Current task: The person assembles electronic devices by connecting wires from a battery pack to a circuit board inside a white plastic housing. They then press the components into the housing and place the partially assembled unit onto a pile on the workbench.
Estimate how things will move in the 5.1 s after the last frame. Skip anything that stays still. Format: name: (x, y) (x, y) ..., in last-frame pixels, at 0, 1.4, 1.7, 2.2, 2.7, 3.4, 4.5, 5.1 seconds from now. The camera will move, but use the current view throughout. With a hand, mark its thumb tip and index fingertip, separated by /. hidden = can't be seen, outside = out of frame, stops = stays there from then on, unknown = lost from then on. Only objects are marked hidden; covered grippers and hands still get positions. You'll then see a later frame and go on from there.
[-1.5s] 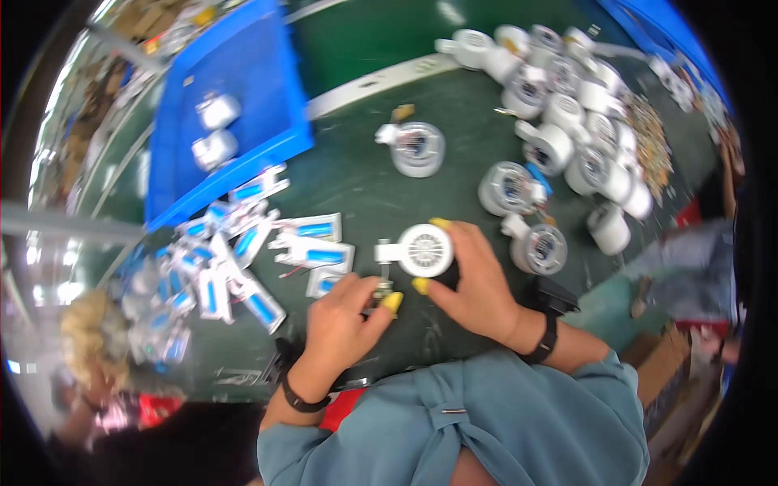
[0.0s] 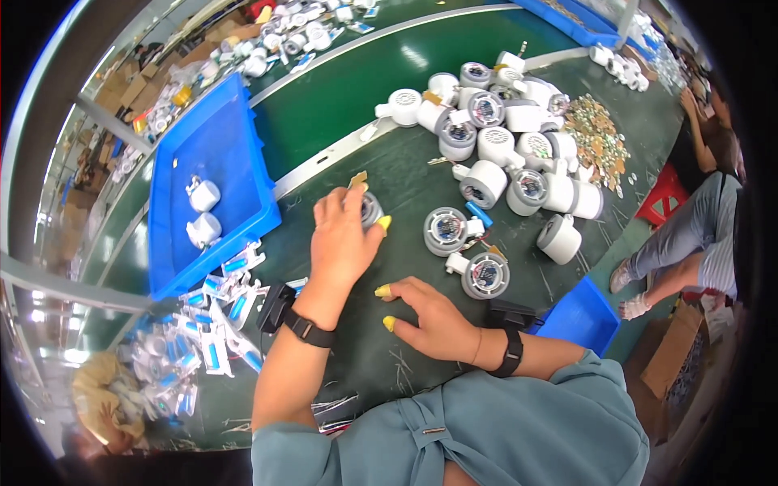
white round fan head: (368, 211) (391, 258) (394, 258) (390, 259) (392, 260) stops
white handle shell with blue battery: (298, 311) (298, 311) (298, 311) (351, 286) (349, 321) (369, 317) (384, 347) (383, 350)
left hand: (377, 231)/(359, 188) (315, 357)/(310, 333) (323, 349)/(328, 332) (377, 322)/(390, 304) (356, 330)/(360, 311) (386, 340)/(389, 323) stops
right hand: (395, 321)/(387, 293) (413, 323)/(402, 324) (415, 327)/(401, 319) (418, 313)/(391, 312) (417, 306)/(405, 311) (418, 329)/(416, 337) (413, 330)/(409, 343) (414, 334)/(412, 348)

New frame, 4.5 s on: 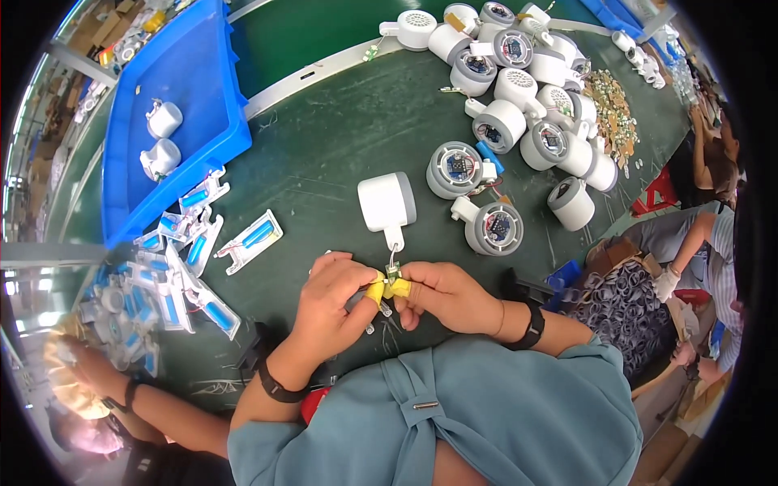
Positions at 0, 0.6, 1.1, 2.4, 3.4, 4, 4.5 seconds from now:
white round fan head: (387, 202) (390, 204) (390, 207) (387, 217) (387, 238) (117, 288) hidden
white handle shell with blue battery: (365, 304) (365, 307) (327, 268) (298, 272) hidden hidden hidden
left hand: (370, 294)/(374, 277) (372, 297)/(375, 281) (373, 297)/(376, 284) (366, 301)/(364, 284) (352, 312)/(358, 291) (117, 311)/(109, 308) (233, 266)/(227, 249)
right hand: (401, 287)/(395, 302) (403, 292)/(400, 308) (398, 295)/(399, 307) (410, 247)/(399, 188) (398, 272)/(396, 207) (414, 271)/(395, 233) (409, 284)/(391, 266)

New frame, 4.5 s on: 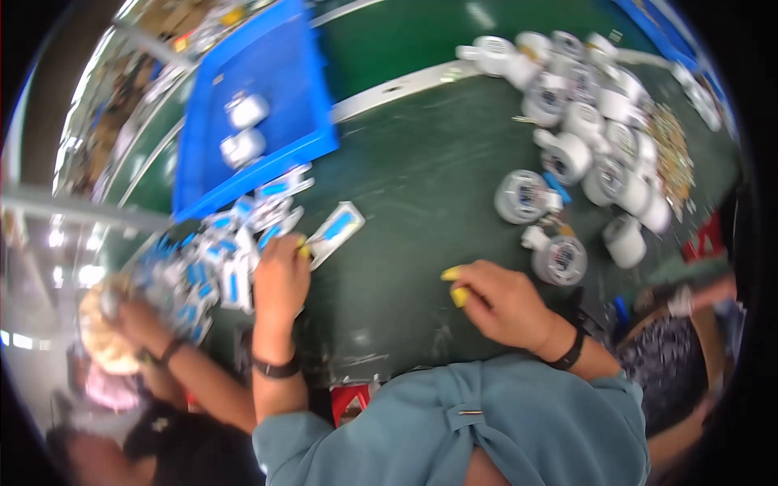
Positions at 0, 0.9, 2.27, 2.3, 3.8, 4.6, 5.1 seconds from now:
white round fan head: (521, 196) (521, 196) (521, 196) (521, 196) (521, 196) (480, 175) (493, 192)
white handle shell with blue battery: (332, 233) (388, 257) hidden hidden hidden hidden (395, 251)
left hand: (305, 254)/(302, 237) (369, 266)/(379, 245) (370, 258)/(375, 235) (370, 258)/(375, 235) (374, 259)/(374, 233) (366, 262)/(370, 232) (373, 268)/(376, 242)
right hand: (469, 296)/(456, 276) (506, 261)/(512, 244) (447, 268)/(452, 259) (447, 268)/(452, 259) (455, 252)/(465, 230) (437, 231)/(438, 222) (496, 264)/(495, 253)

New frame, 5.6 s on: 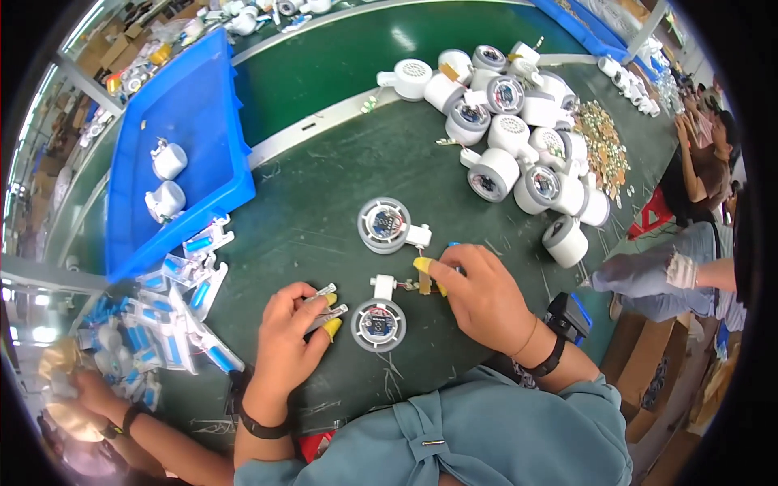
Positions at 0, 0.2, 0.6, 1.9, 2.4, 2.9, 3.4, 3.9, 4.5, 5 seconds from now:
white round fan head: (378, 324) (380, 324) (378, 322) (441, 252) (386, 243) (385, 248) (339, 268) (342, 257) stops
white round fan head: (384, 225) (392, 221) (425, 260) (336, 191) stops
white handle shell with blue battery: (317, 310) (324, 308) (320, 305) (306, 301) (346, 325) hidden hidden hidden hidden hidden
blue cylindrical battery: (456, 253) (454, 260) (451, 272) (376, 224) stops
left hand: (323, 327)/(323, 301) (324, 325)/(329, 300) (322, 324)/(323, 296) (300, 317)/(302, 304) (339, 334)/(343, 316) (353, 336)/(359, 320) (320, 340)/(325, 330) (317, 332)/(321, 322) (331, 342)/(333, 326) (336, 345)/(336, 325)
right hand: (455, 287)/(434, 267) (442, 280)/(420, 267) (401, 349)/(416, 328) (422, 320)/(416, 325) (386, 315)/(372, 314) (381, 328)/(373, 319) (347, 343)/(348, 334) (347, 338)/(350, 326) stops

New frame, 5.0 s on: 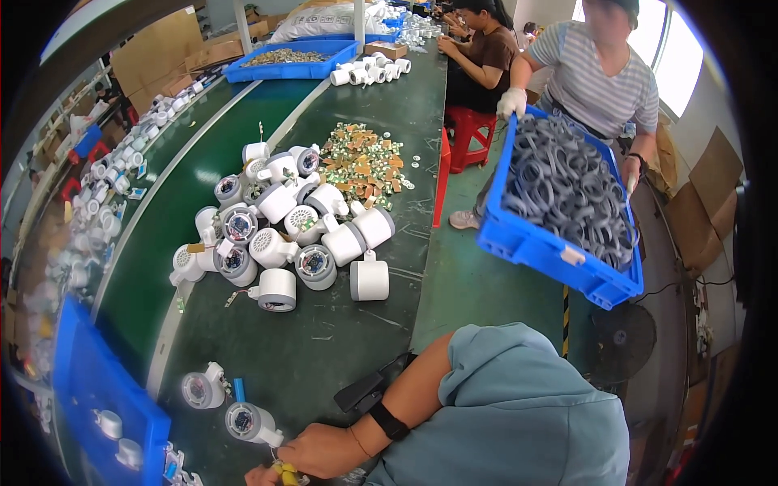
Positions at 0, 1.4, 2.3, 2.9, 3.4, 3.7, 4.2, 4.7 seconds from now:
white round fan head: (248, 422) (257, 419) outside hidden hidden hidden hidden hidden
white round fan head: (202, 389) (202, 389) (202, 389) (202, 389) (202, 389) (202, 389) (219, 415) (225, 419)
white handle shell with blue battery: outside outside outside outside (221, 481) stops
blue cylindrical battery: (238, 390) (238, 390) (238, 390) (238, 390) (238, 390) (232, 386) (282, 462) (275, 477)
left hand: (291, 479)/(279, 467) (303, 470)/(289, 459) outside outside (272, 468)/(255, 448) (261, 422)/(243, 396) (292, 481)/(289, 464) (279, 451)/(248, 438)
right hand: (296, 468)/(292, 459) (308, 467)/(298, 459) (340, 484)/(335, 480) (336, 478)/(331, 477) outside/(328, 481) outside/(322, 483) (306, 475)/(300, 472) (283, 426)/(267, 406)

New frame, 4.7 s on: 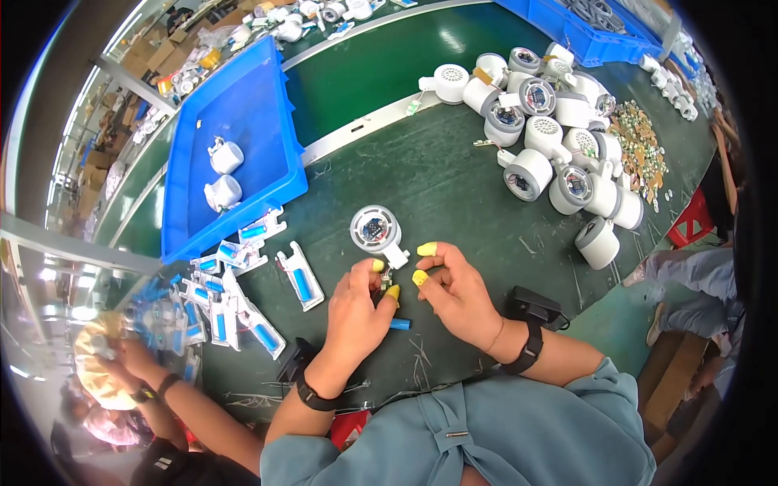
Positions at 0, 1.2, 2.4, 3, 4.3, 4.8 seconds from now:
white round fan head: (376, 230) (373, 243) (174, 311) hidden hidden hidden
white round fan head: (526, 174) (526, 174) (526, 174) (526, 174) (417, 178) (391, 212)
white handle shell with blue battery: (299, 277) (299, 277) (299, 277) (315, 276) (377, 306) (385, 311)
left hand: (384, 295)/(372, 262) (371, 309)/(367, 282) (167, 324)/(164, 314) (315, 272)/(306, 250) (353, 290)/(355, 277) (375, 294)/(376, 276)
right hand: (423, 282)/(425, 253) (376, 274)/(387, 218) (402, 248)/(400, 218) (389, 258)/(390, 228) (409, 242)/(394, 246) (405, 284)/(398, 287)

